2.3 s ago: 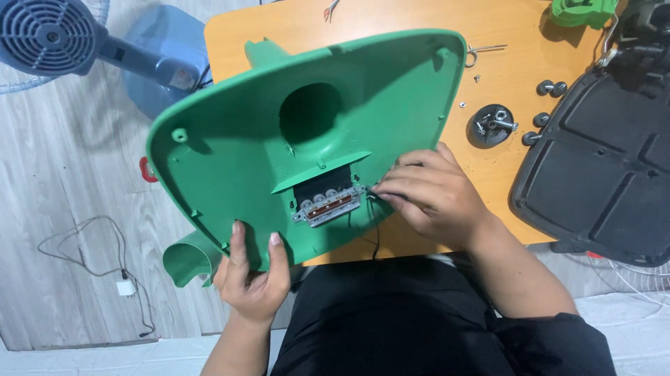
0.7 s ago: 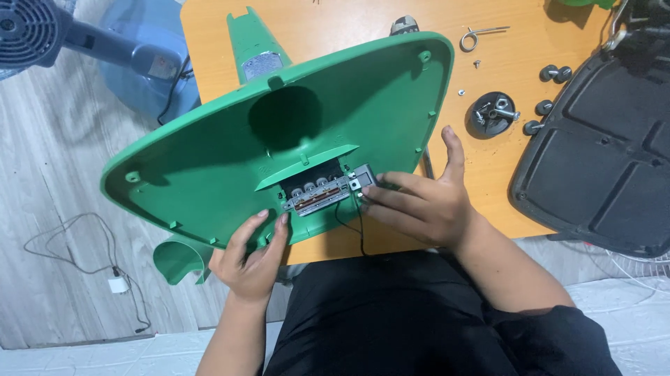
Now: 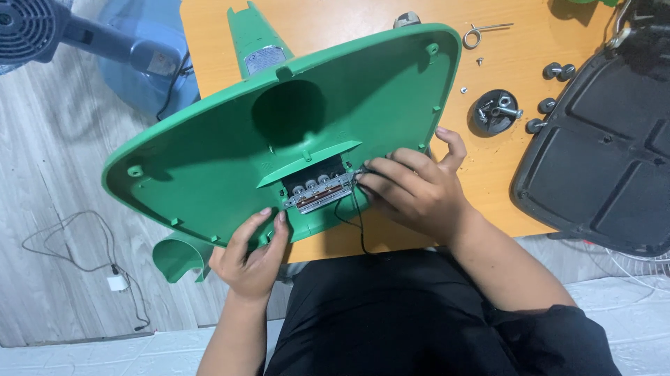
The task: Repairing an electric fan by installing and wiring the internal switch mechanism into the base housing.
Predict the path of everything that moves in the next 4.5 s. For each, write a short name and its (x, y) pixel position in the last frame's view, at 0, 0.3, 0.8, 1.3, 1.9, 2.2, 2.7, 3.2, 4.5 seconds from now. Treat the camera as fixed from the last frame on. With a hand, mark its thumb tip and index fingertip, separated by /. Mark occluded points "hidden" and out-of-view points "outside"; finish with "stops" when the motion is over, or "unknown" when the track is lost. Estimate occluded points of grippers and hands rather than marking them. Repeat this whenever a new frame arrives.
green fan base housing: (293, 141) (293, 137) (290, 139) (286, 152) (282, 158) (282, 164) (287, 163) (294, 169) (319, 169)
push-button switch assembly: (321, 193) (319, 192) (322, 192) (327, 196) (325, 198) (327, 203) (330, 200) (338, 208) (351, 201)
black capacitor with wire: (366, 171) (362, 168) (364, 166) (374, 179) (372, 182) (375, 187) (380, 186) (389, 191) (399, 189)
flag-pattern screwdriver: (407, 21) (407, 21) (407, 21) (407, 21) (407, 21) (407, 21) (423, 68) outside outside
small silver screw: (464, 90) (464, 90) (464, 90) (464, 90) (464, 90) (464, 90) (464, 90) (464, 90) (480, 127)
left hand: (276, 213)/(269, 216) (279, 213)/(270, 216) (280, 212)/(271, 216) (278, 216)/(242, 215) (238, 235)/(128, 279) (225, 240)/(107, 265) (235, 242)/(123, 249) (230, 269)/(118, 274) (371, 274)/(359, 273)
right hand: (360, 175)/(363, 176) (360, 179)/(356, 172) (367, 173)/(353, 171) (384, 201)/(370, 185) (435, 176)/(441, 151) (443, 125)/(448, 88) (421, 91)/(441, 34) (635, 85)/outside outside

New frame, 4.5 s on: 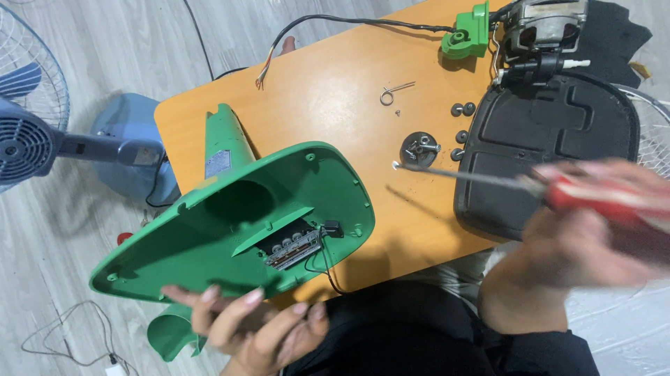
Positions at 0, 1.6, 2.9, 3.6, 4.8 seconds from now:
green fan base housing: (246, 221) (246, 221) (246, 221) (246, 221) (246, 191)
push-button switch assembly: (293, 249) (293, 249) (293, 249) (293, 249) (290, 225)
flag-pattern screwdriver: (571, 194) (571, 319) (526, 350) (486, 267) (428, 262)
small silver screw: (396, 165) (329, 280) (295, 281) (327, 301) (335, 225)
left hand: (319, 304)/(302, 304) (304, 295)/(312, 283) (275, 327)/(270, 312) (276, 348)/(274, 313) (307, 221)/(302, 212)
right hand: (593, 204)/(653, 191) (591, 285)/(587, 310) (663, 372)/(597, 271) (570, 251)/(581, 208) (489, 283)/(547, 273)

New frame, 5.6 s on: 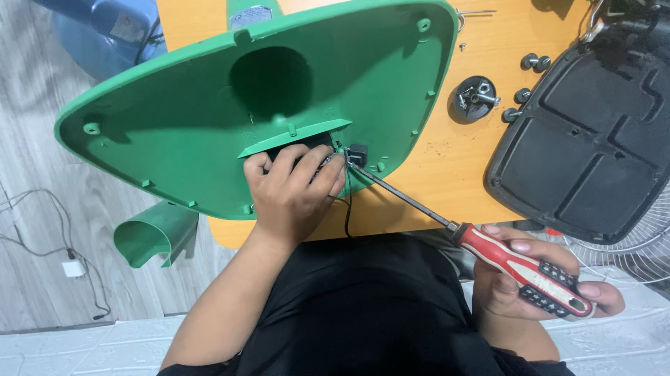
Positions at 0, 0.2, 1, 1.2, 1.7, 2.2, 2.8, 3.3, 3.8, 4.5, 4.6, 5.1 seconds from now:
green fan base housing: (274, 110) (274, 110) (261, 106) (256, 105) (260, 101) (253, 103) (255, 101) (250, 101) (252, 101) (255, 98) stops
push-button switch assembly: (319, 163) (319, 163) (321, 160) (320, 158) (323, 155) (326, 156) (327, 155) (326, 155) (330, 154) stops
flag-pattern screwdriver: (476, 241) (476, 241) (486, 237) (487, 237) (489, 237) (524, 228) (573, 205) (475, 193) (463, 182) (433, 163) stops
left hand: (336, 156)/(337, 152) (337, 157)/(337, 152) (338, 158)/(338, 151) (338, 158)/(337, 150) (338, 156)/(334, 145) (333, 153)/(331, 141) stops
right hand: (499, 278)/(575, 285) (495, 278)/(572, 287) (505, 276)/(586, 283) (504, 275)/(583, 283) (507, 276)/(586, 280) (570, 260)/(637, 258) (611, 234)/(643, 224) (465, 218)/(504, 231) (455, 199)/(459, 201) (377, 198)/(386, 188) (361, 188)/(371, 174) (353, 172)/(349, 160)

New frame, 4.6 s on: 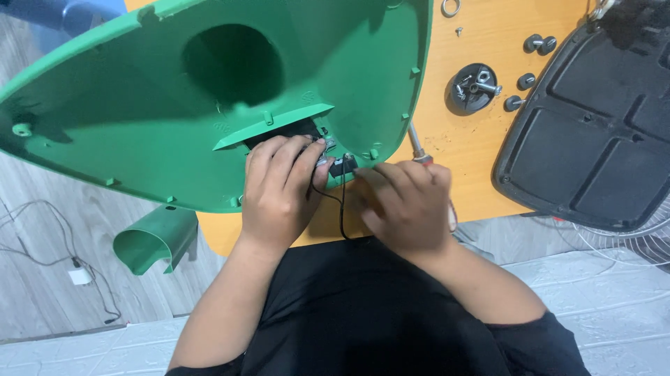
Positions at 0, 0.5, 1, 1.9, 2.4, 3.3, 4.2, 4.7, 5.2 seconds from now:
push-button switch assembly: (318, 154) (317, 151) (317, 150) (318, 154) (318, 156) (316, 157) (300, 157) stops
black capacitor with wire: (343, 165) (344, 162) (353, 147) (341, 139) (351, 152) (339, 151) (336, 147) stops
right hand: (355, 188)/(364, 173) (345, 172)/(341, 160) (351, 158)/(348, 157) (347, 145)/(336, 140) (357, 151)/(359, 156) (358, 162)/(349, 164) (354, 157)/(351, 150) (350, 159)/(344, 152) (350, 162)/(339, 157)

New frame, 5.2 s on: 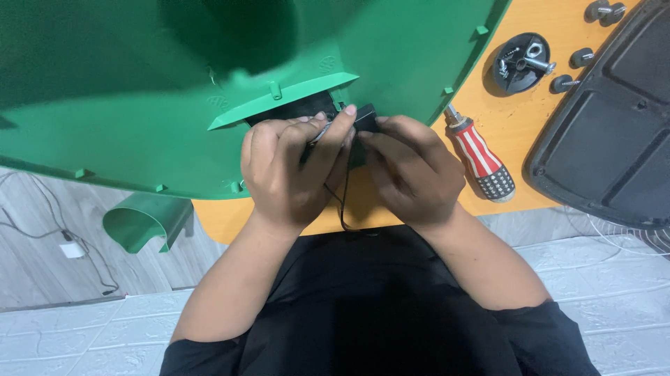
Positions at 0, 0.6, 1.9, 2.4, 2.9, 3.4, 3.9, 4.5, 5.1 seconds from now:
green fan base housing: (243, 68) (237, 62) (218, 54) (221, 46) (255, 51) (293, 73) (301, 83) (308, 96) (321, 93)
push-button switch assembly: (317, 132) (331, 131) (301, 126) (299, 126) (312, 143) (301, 191) (304, 183) (305, 182) (311, 164)
black capacitor with wire: (365, 118) (363, 110) (359, 107) (371, 102) (384, 131) (389, 205) (378, 199) (366, 190) (366, 164)
left hand: (346, 129)/(354, 112) (347, 128)/(339, 104) (344, 115)/(291, 88) (277, 166)/(227, 157) (276, 169)/(162, 164) (286, 211)/(238, 182) (280, 198)/(246, 171) (281, 202)/(254, 175) (289, 182)/(261, 156)
right hand: (373, 143)/(362, 137) (371, 128)/(365, 123) (354, 115)/(347, 109) (361, 119)/(365, 96) (385, 142)/(380, 121) (383, 217)/(394, 191) (379, 211)/(382, 190) (371, 204)/(370, 184) (371, 176)/(363, 161)

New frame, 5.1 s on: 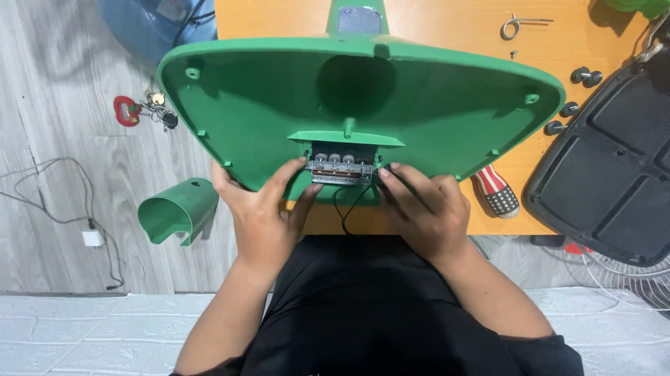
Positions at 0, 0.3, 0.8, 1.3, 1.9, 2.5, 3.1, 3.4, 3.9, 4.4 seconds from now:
green fan base housing: (354, 113) (359, 109) (359, 107) (353, 106) (353, 101) (356, 98) (357, 96) (347, 95) stops
push-button switch assembly: (341, 169) (341, 168) (356, 164) (351, 166) (352, 161) (350, 161) (352, 158) (348, 159) (363, 167) (356, 159)
black capacitor with wire: (384, 173) (387, 172) (387, 173) (388, 172) (389, 168) (391, 168) (388, 164) (387, 163) (388, 158) (389, 157)
left hand: (316, 186)/(299, 160) (327, 177)/(325, 175) (367, 165)/(369, 160) (367, 165)/(373, 158) (367, 164)/(376, 155) (365, 165)/(370, 155) (367, 160)/(373, 152) (367, 163)/(373, 152) (373, 163)/(373, 149) (373, 162)/(376, 148)
right hand: (387, 185)/(384, 170) (389, 178)/(378, 168) (391, 174)/(382, 164) (390, 173)/(383, 166) (387, 171)/(383, 162) (378, 174)/(386, 168) (382, 170)/(382, 163) (384, 169)/(382, 161) (383, 169)/(384, 155) (384, 169)/(384, 155)

